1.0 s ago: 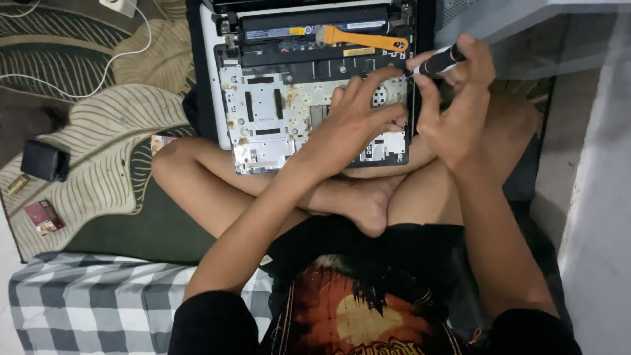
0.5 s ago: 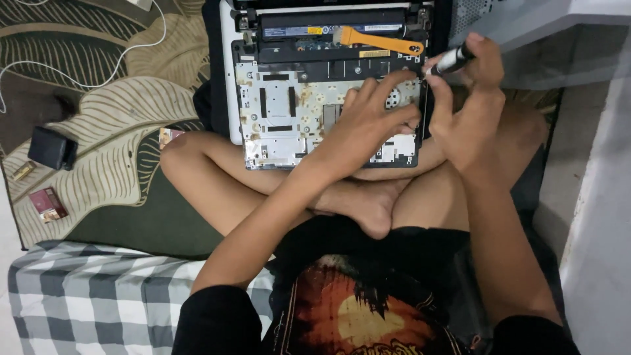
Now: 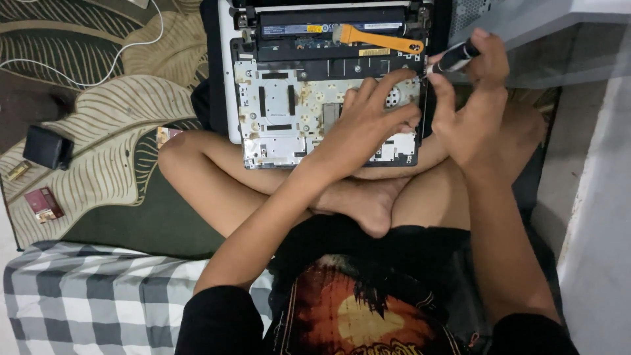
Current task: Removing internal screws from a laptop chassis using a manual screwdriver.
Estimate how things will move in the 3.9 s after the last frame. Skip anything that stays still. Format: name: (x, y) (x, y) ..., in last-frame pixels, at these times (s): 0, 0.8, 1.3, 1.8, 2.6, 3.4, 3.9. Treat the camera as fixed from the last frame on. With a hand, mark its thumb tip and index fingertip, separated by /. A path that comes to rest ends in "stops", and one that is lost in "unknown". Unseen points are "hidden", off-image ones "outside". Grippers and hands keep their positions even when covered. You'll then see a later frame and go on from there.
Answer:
black and silver screwdriver: (452, 59) (450, 59) (458, 56) (455, 59) (456, 60) (460, 61) (495, 61)
right hand: (436, 74)/(471, 42) (431, 74)/(467, 36) (436, 72)/(483, 34) (433, 75)/(481, 36) (431, 75)/(485, 37) (436, 75)/(499, 36) (466, 69)/(560, 38)

